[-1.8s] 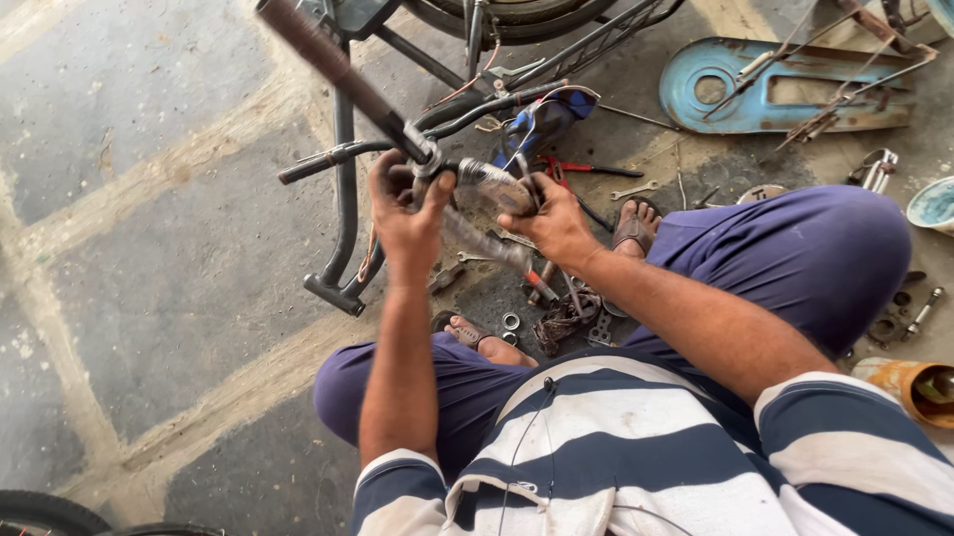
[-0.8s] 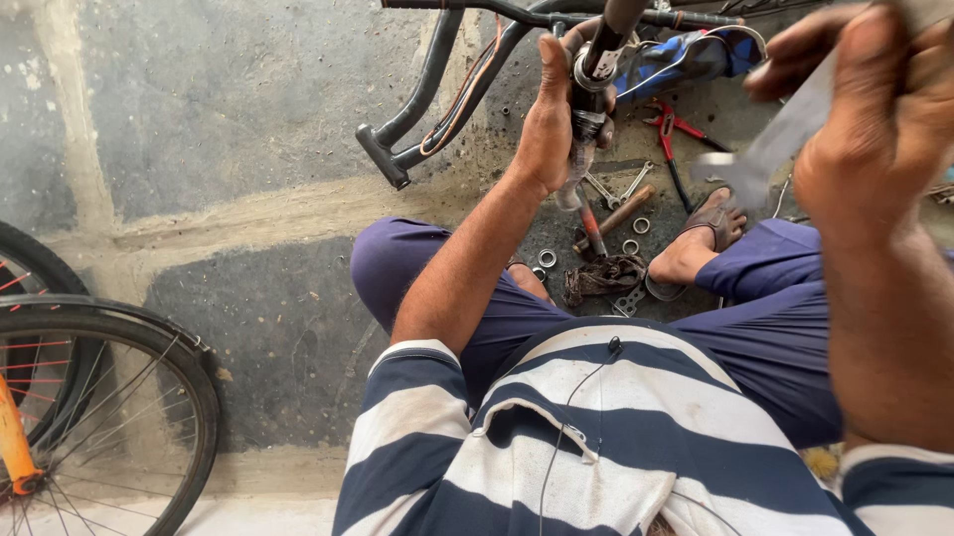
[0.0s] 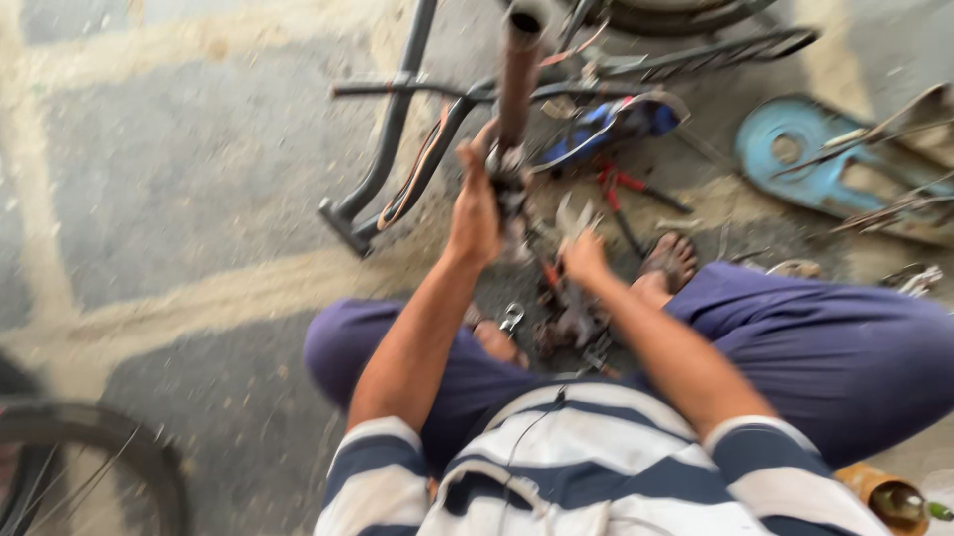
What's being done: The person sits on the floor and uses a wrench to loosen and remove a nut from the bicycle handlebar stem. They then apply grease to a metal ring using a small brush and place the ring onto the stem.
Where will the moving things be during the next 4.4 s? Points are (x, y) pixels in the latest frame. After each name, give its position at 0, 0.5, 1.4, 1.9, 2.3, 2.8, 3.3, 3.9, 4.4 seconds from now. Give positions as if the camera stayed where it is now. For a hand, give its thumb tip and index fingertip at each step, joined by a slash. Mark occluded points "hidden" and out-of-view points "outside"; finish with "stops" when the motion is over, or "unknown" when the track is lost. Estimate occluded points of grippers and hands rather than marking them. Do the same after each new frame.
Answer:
bicycle fork with plastic-wrapped legs: (507, 171) (529, 179) (555, 199) (541, 210) (545, 199) (533, 186) (520, 190) (450, 206) (366, 286)
large dark flat spanner: (578, 261) (570, 305) stops
dark metal ring: hidden hidden hidden hidden hidden (591, 98) (572, 110) hidden hidden
left hand: (461, 149)/(502, 119) (491, 152)/(521, 124) (522, 179)/(539, 160) (531, 175)/(550, 175) (522, 182)/(536, 155) (513, 170)/(540, 177) (493, 181)/(515, 168) (485, 218)/(454, 178) (402, 309)/(392, 238)
right hand: (560, 234)/(574, 227) (566, 189)/(579, 146) (603, 130)/(644, 67) unknown

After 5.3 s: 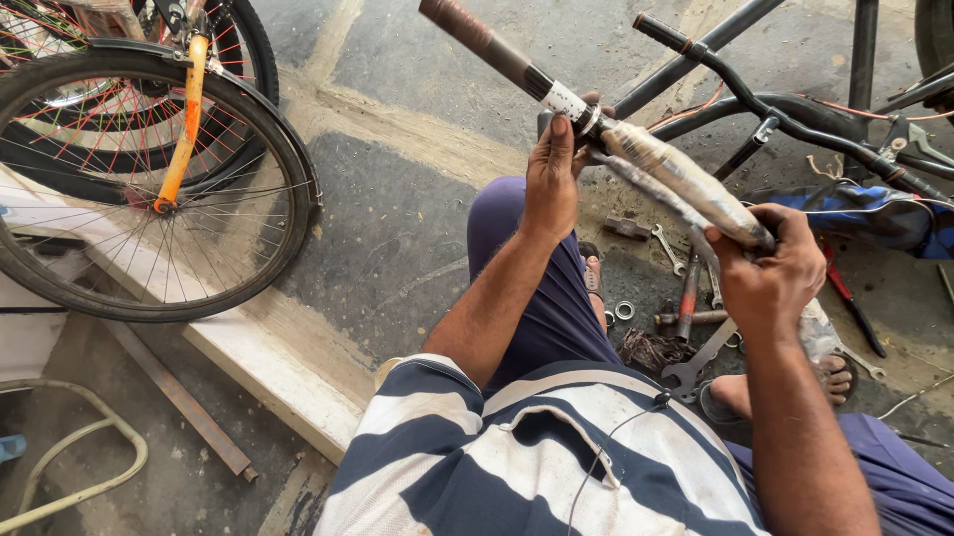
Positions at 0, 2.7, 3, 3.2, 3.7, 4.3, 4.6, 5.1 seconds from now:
bicycle fork with plastic-wrapped legs: (604, 137) hidden hidden (831, 113) (794, 138) (782, 147) (794, 161) hidden
dark metal ring: hidden hidden hidden (914, 281) (930, 98) (877, 2) hidden hidden
right hand: (714, 226)/(747, 219) (781, 391)/(785, 389) (826, 369)/(847, 372) (888, 284)/(918, 285) (918, 120)/outside (870, 29)/outside (941, 170)/outside (744, 374)/(773, 386)

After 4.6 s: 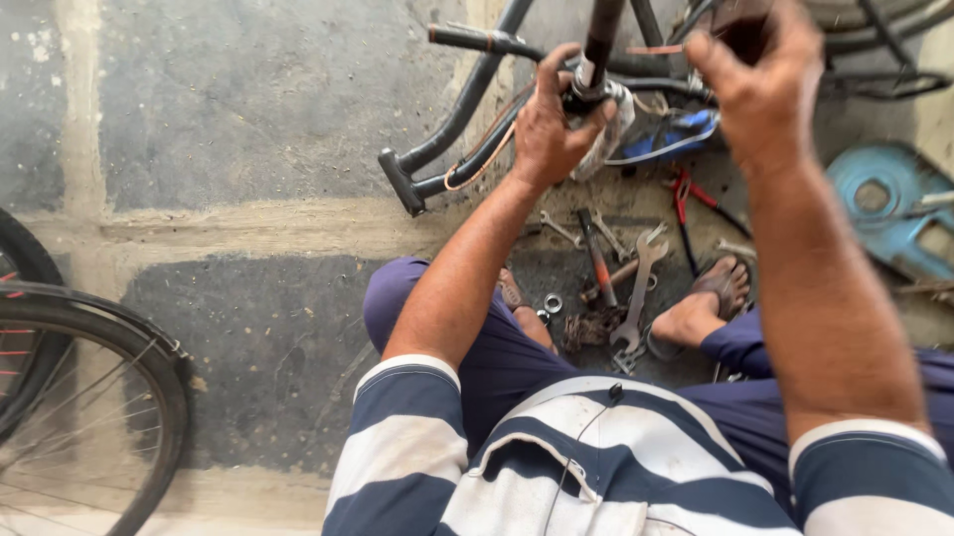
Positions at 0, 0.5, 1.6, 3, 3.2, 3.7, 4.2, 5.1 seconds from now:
bicycle fork with plastic-wrapped legs: (589, 92) hidden (615, 85) (605, 88) (602, 96) (603, 88) (597, 84) (580, 67)
large dark flat spanner: (638, 293) (638, 293) (733, 115) (691, 148) (681, 143) (652, 143) (643, 153) (628, 223)
left hand: (610, 106)/(572, 48) (544, 102)/(565, 81) (605, 88)/(601, 56) (594, 90)/(587, 59) (589, 93)/(582, 64) (592, 88)/(583, 62) (587, 88)/(575, 55) (588, 66)/(570, 32)
right hand: (697, 59)/(717, 42) (637, 268)/(660, 264) (725, 91)/(741, 32) (680, 110)/(688, 87) (682, 126)/(677, 89) (664, 138)/(670, 95) (652, 160)/(670, 99) (619, 230)/(633, 207)

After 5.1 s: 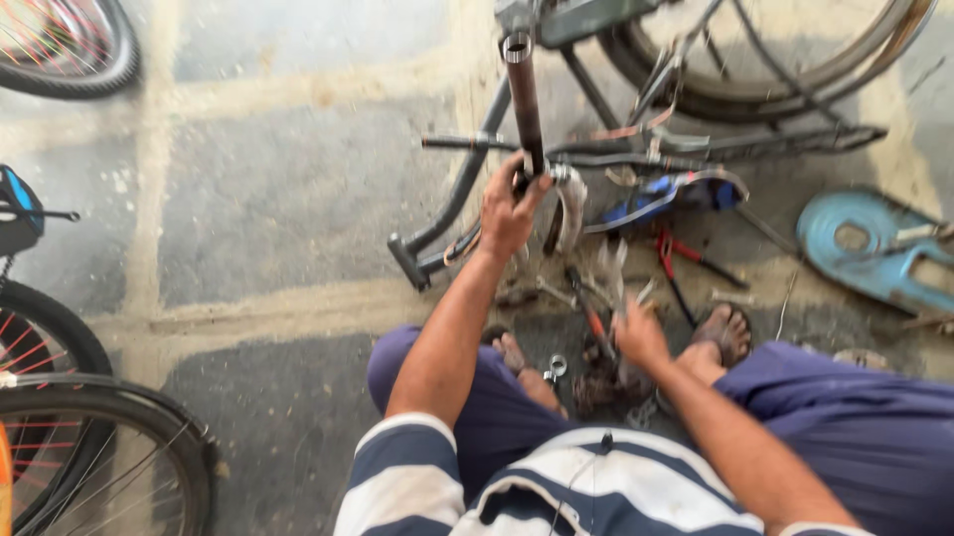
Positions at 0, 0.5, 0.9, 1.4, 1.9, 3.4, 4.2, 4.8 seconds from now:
bicycle fork with plastic-wrapped legs: (543, 179) (533, 181) (551, 204) (566, 205) (556, 179) (560, 179) (555, 169) (617, 248)
large shiny double open-ended spanner: hidden (597, 331) (600, 332) (600, 332) (600, 332) (601, 182) (622, 333) (615, 318)
left hand: (548, 178)/(531, 154) (542, 184)/(530, 165) (562, 215)/(551, 195) (573, 221)/(567, 189) (568, 195)/(562, 159) (476, 153)/(549, 136) (564, 170)/(557, 149) (623, 268)/(633, 226)
right hand: (610, 311)/(621, 290) (611, 351)/(605, 332) (569, 238)/(594, 197) (585, 214)/(589, 191) (581, 290)/(598, 258) (630, 185)/(624, 174) (601, 325)/(609, 314) (609, 259)/(615, 235)

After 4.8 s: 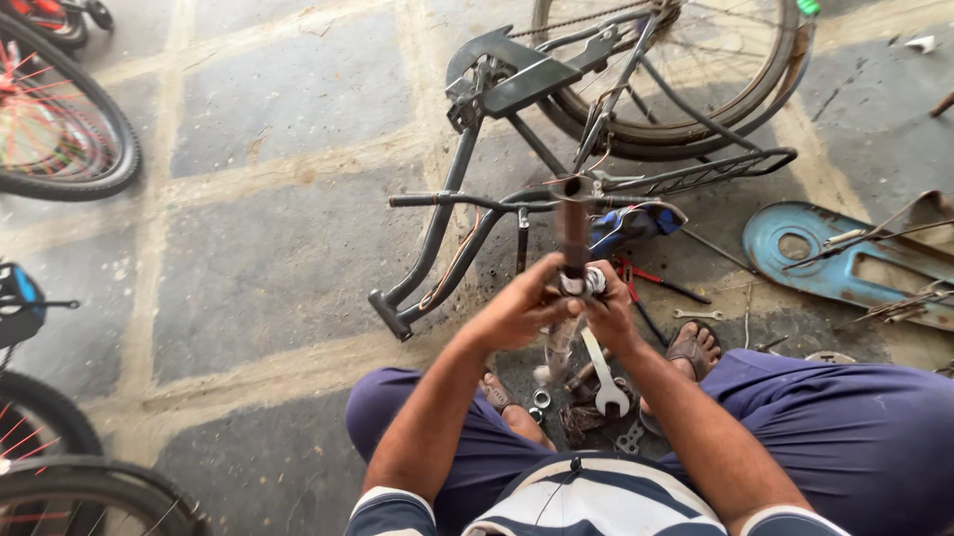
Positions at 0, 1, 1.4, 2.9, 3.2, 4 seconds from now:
bicycle fork with plastic-wrapped legs: (575, 283) (558, 298) (562, 291) (569, 264) (504, 280) (486, 287)
dark metal ring: hidden (502, 268) (509, 253) hidden hidden (544, 361)
left hand: (578, 302)/(583, 262) (497, 299)/(504, 246) (500, 290)/(511, 237) (562, 289)/(549, 274) (507, 279)/(504, 276) (483, 297)/(492, 277)
right hand: (573, 294)/(575, 270) (578, 286)/(585, 272) (577, 290)/(578, 277) (610, 269)/(620, 261) (543, 318)/(537, 297) (587, 291)/(605, 280)

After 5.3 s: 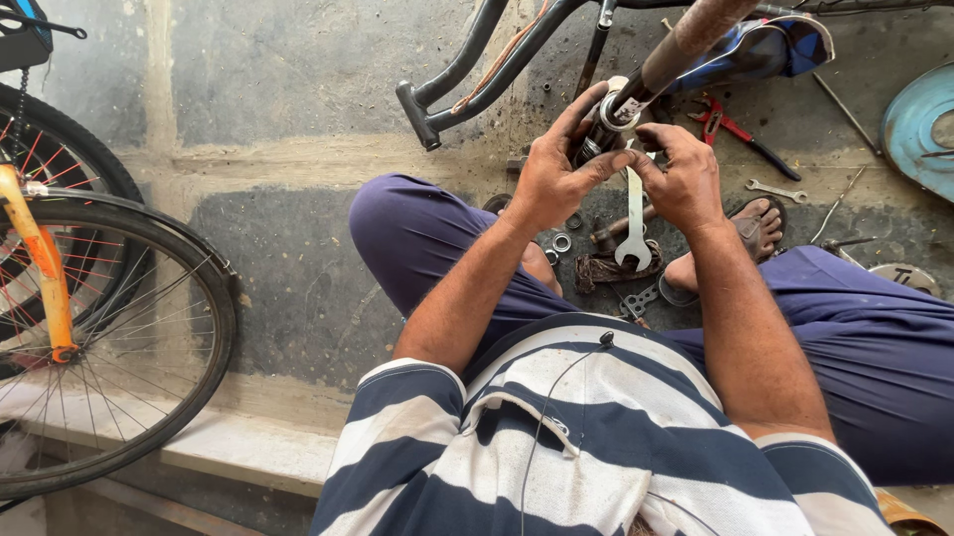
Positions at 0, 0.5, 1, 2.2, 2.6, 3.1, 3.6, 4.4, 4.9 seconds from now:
bicycle fork with plastic-wrapped legs: (616, 122) (527, 184) (563, 146) (594, 130) (591, 130) (608, 192) (637, 254) (631, 237) (588, 160)
dirty brown rag: (611, 270) (611, 270) (656, 274) (583, 225) (553, 171) (646, 159) (548, 235) (562, 224) (571, 198)
left hand: (627, 162)/(601, 86) (530, 123)/(522, 131) (589, 88)/(577, 104) (599, 159)/(598, 103) (598, 160)/(593, 98) (598, 217)/(624, 168) (595, 251)/(610, 222) (593, 243)/(600, 213) (584, 196)/(600, 143)
right hand: (629, 155)/(640, 132) (673, 235)/(677, 225) (620, 313)/(619, 308) (615, 209)/(612, 197) (600, 176)/(596, 153) (712, 152)/(736, 123) (616, 242)/(629, 191) (643, 216)/(628, 201) (631, 169)/(621, 153)

